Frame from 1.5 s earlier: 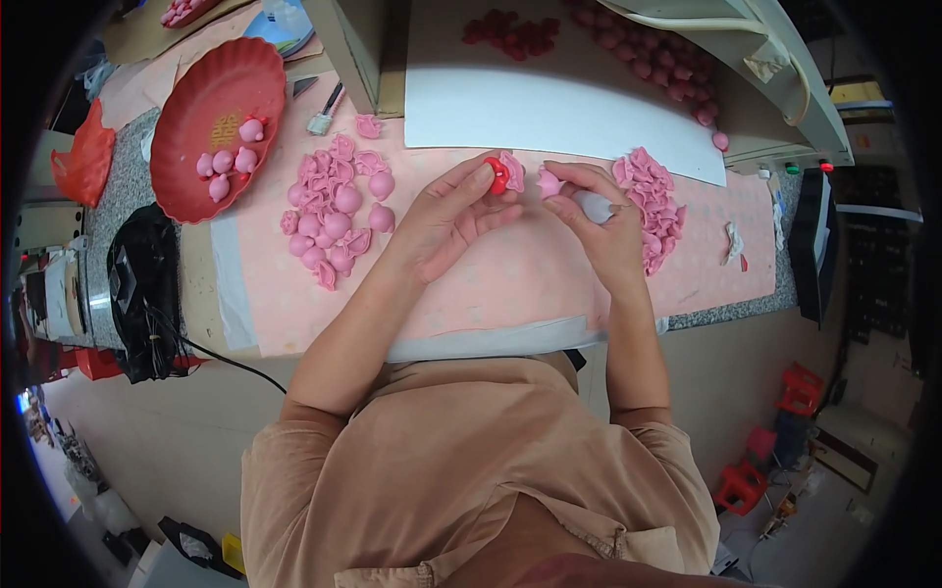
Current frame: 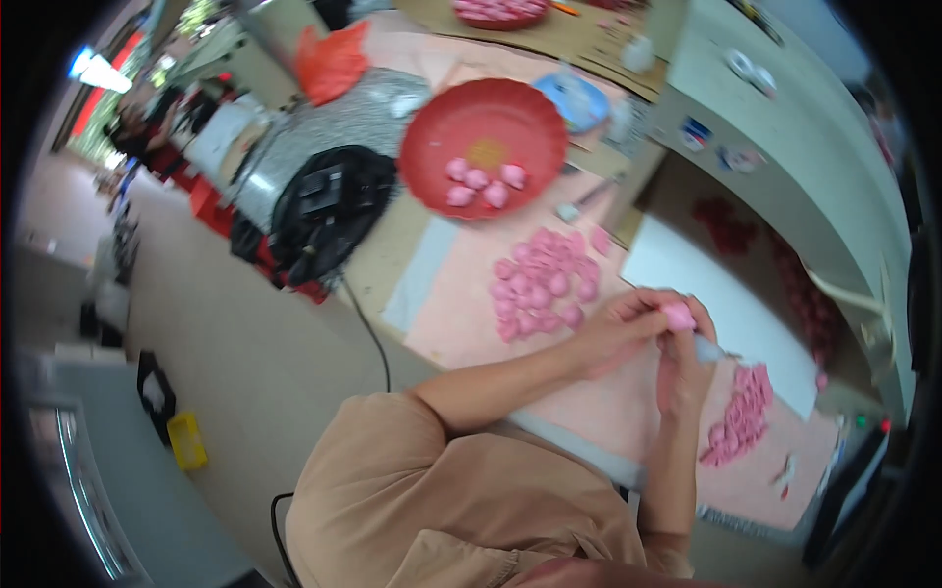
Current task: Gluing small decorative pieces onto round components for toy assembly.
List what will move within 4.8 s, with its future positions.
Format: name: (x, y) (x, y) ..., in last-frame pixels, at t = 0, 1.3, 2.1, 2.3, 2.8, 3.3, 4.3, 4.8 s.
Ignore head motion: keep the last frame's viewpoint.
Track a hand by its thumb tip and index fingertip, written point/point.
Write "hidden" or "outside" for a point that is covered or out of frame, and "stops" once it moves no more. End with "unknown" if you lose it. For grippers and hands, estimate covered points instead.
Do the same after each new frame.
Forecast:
small glue bottle with needle tip: (706, 350) (696, 340) (699, 344) (692, 341) (698, 345) (685, 336) (672, 324) (648, 300)
round pink toy component with red trim: (677, 316) (678, 307) (680, 310) (682, 304) (691, 320) (666, 312) (663, 301) (623, 280)
left hand: (667, 319)/(683, 314) (671, 314)/(677, 301) (671, 320)/(678, 303) (672, 315)/(678, 298) (675, 326)/(685, 308) (659, 328)/(670, 301) (642, 302)/(654, 289) (604, 291)/(610, 267)
right hand: (680, 326)/(686, 299) (682, 319)/(684, 298) (684, 325)/(685, 303) (685, 319)/(684, 295) (690, 327)/(686, 299) (674, 325)/(675, 301) (653, 302)/(657, 285) (627, 291)/(634, 270)

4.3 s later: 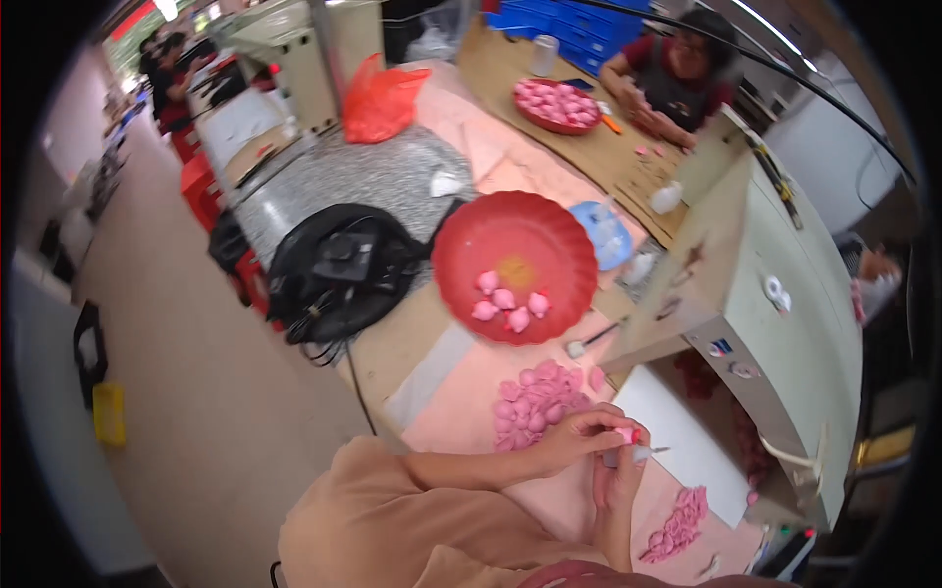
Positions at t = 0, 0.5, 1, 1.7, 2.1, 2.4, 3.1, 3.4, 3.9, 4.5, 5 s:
small glue bottle with needle tip: (633, 454) (618, 436) (612, 435) (601, 442) (626, 438) (631, 454) (608, 456) (617, 459) (653, 497) (648, 537) (680, 468)
round pink toy component with red trim: (629, 437) (601, 418) (602, 418) (618, 419) (617, 412) (623, 428) (608, 431) (608, 430) (476, 293) stops
left hand: (612, 437)/(623, 426) (583, 425)/(593, 408) (583, 426)/(594, 407) (598, 423)/(606, 413) (606, 415)/(613, 402) (615, 433)/(623, 419) (606, 449)/(613, 418) (606, 445)/(616, 418) (495, 292)/(494, 270) (683, 383)/(695, 375) (662, 405)/(665, 395)
right hand: (621, 437)/(624, 422) (603, 429)/(610, 411) (614, 430)/(607, 418) (625, 423)/(604, 403) (613, 419)/(621, 402) (625, 434)/(629, 418) (618, 443)/(610, 419) (630, 439)/(619, 420) (681, 485)/(663, 462) (638, 520)/(654, 510) (672, 452)/(672, 439)

